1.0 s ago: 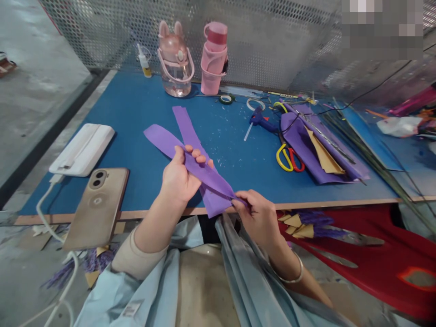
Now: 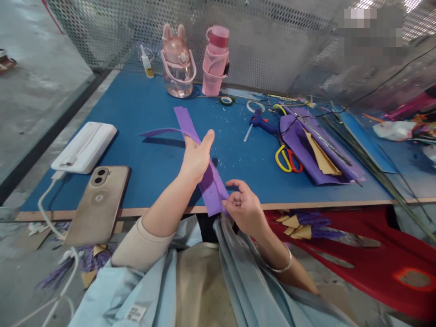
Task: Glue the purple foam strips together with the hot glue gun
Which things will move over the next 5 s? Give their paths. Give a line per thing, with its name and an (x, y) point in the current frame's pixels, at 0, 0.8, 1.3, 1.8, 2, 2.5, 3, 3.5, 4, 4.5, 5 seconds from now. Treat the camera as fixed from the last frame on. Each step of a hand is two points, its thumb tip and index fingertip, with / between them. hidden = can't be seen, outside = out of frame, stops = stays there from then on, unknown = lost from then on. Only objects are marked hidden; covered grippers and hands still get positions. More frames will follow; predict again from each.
long purple foam strip: (189, 137) (203, 152) (198, 150) (200, 147) (196, 148) (198, 148) (199, 144) (201, 147) stops
blue hot glue gun: (261, 121) (261, 121) (257, 119) (274, 127) (263, 148) (239, 170) (239, 169) (238, 165) stops
stack of purple foam strips: (204, 173) (204, 173) (204, 173) (186, 154) (183, 156) stops
left hand: (212, 127)/(202, 127) (214, 201)/(226, 193) (209, 192)/(216, 193) (213, 187)/(223, 183) (208, 187)/(216, 182) (209, 187)/(213, 165) (219, 207)/(222, 203) (214, 204)/(221, 200) (216, 203)/(221, 200) (216, 202)/(218, 191) (215, 195)/(219, 190)
right hand: (224, 201)/(225, 186) (249, 160)/(249, 152) (257, 128)/(261, 110) (277, 129)/(267, 131) (268, 151)/(259, 155) (243, 173)/(242, 180) (241, 174)/(237, 176) (238, 170)/(235, 169) (240, 171)/(236, 170) (239, 168)/(235, 168) (238, 167)/(234, 165)

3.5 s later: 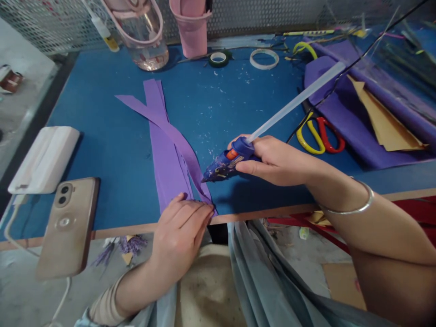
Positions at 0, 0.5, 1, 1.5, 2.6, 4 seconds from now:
long purple foam strip: (177, 138) (176, 140) (177, 138) (179, 138) (195, 144) (199, 150)
blue hot glue gun: (230, 161) (232, 162) (231, 159) (231, 156) (256, 102) (255, 112)
left hand: (205, 215)/(213, 209) (208, 214)/(214, 209) (209, 212)/(210, 197) (205, 203)/(210, 195) (214, 207)/(219, 200) (214, 197)/(216, 196)
right hand: (233, 167)/(231, 163) (235, 169)/(233, 165) (234, 163)/(231, 161) (233, 162)/(230, 157) (256, 115)/(248, 99) unknown

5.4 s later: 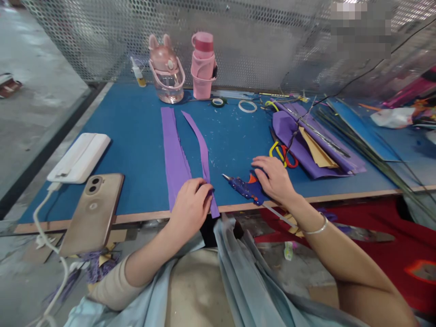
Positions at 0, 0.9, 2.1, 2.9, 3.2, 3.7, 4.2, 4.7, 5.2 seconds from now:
long purple foam strip: (204, 156) (202, 158) (201, 157) (203, 154) (205, 162) (203, 161) (202, 164) (202, 170) (201, 171)
blue hot glue gun: (247, 188) (231, 169) (224, 150) (225, 150) (227, 157) (226, 152) (225, 151) (225, 145) (225, 156)
stack of purple foam strips: (174, 157) (174, 157) (174, 157) (174, 157) (174, 157) (174, 157) (174, 157) (187, 152) (186, 154)
left hand: (209, 195)/(213, 188) (203, 196)/(205, 191) (202, 196)/(206, 171) (202, 184)/(204, 180) (201, 189)/(202, 186) (201, 188)/(205, 180) (202, 186)/(207, 180) (204, 186)/(207, 186) (205, 186)/(202, 176)
right hand: (258, 175)/(248, 168) (233, 177)/(226, 170) (226, 157)/(220, 154) (227, 159)/(221, 156) (230, 165)/(222, 161) (228, 160)/(221, 157) (228, 158)/(220, 154) (226, 154)/(220, 148) (227, 162)/(222, 160)

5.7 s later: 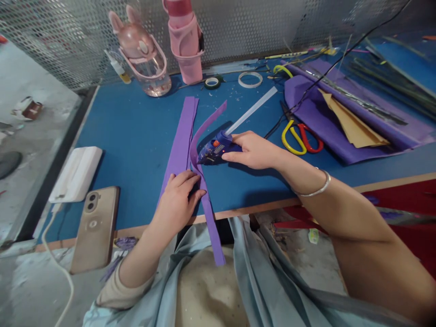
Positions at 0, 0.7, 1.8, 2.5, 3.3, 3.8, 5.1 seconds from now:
long purple foam strip: (198, 169) (198, 169) (217, 196) (203, 178) (213, 207) (220, 205) (209, 200)
blue hot glue gun: (217, 149) (235, 120) (247, 128) (247, 128) (247, 128) (247, 128) (264, 71)
left hand: (203, 189)/(202, 178) (202, 187)/(204, 168) (219, 221)/(225, 214) (203, 198)/(199, 176) (219, 225)/(220, 204) (203, 204)/(203, 178) (196, 185)/(204, 181)
right hand: (223, 156)/(215, 150) (235, 132)/(230, 118) (223, 242)/(234, 257) (231, 246)/(235, 254) (228, 234)/(229, 235) (216, 221)/(226, 231) (273, 102)/(287, 64)

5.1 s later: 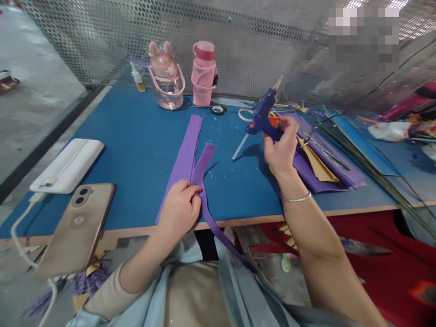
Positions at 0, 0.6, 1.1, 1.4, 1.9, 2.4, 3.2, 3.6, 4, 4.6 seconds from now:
long purple foam strip: (205, 209) (206, 213) (217, 212) (218, 215) (218, 215) (218, 218) (223, 214) stops
blue hot glue gun: (264, 115) (271, 117) (260, 188) (249, 193) (244, 189) (246, 192) (246, 188) (248, 184) (247, 181) (240, 169)
left hand: (195, 193)/(202, 190) (198, 192)/(203, 188) (203, 193)/(210, 188) (205, 193)/(210, 187) (207, 194)/(209, 185) (208, 195)/(210, 186) (217, 209)/(216, 205) (216, 207)/(217, 202) (218, 200)/(216, 199) (216, 200)/(212, 196)
right hand: (266, 136)/(278, 114) (264, 133)/(278, 111) (263, 195)/(257, 189) (252, 199)/(244, 198) (247, 194)/(240, 190) (249, 198)/(241, 195) (248, 195)/(241, 193) (248, 191)/(238, 184) (245, 188)/(238, 184) (236, 176)/(228, 172)

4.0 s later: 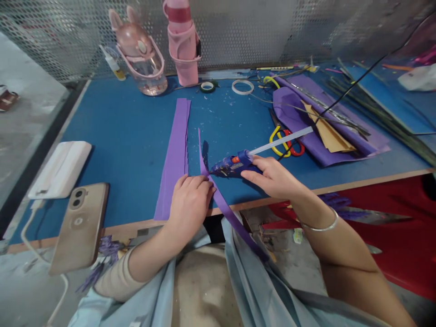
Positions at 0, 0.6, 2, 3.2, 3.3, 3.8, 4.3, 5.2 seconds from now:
long purple foam strip: (220, 200) (218, 200) (223, 205) (224, 205) (224, 204) (227, 204) (222, 198) (190, 220)
blue hot glue gun: (234, 164) (223, 153) (213, 139) (205, 133) (220, 122) (245, 112) (248, 121) (248, 121)
left hand: (213, 187)/(213, 186) (212, 188)/(208, 183) (212, 186)/(201, 169) (216, 190)/(198, 158) (216, 190)/(198, 157) (212, 183)/(195, 168) (189, 189)/(189, 183) (196, 229)/(199, 224)
right hand: (241, 172)/(233, 168) (229, 159)/(221, 157) (218, 145)/(210, 139) (213, 138)/(211, 135) (222, 129)/(221, 131) (248, 120)/(252, 103) (216, 197)/(224, 190) (205, 243)/(205, 235)

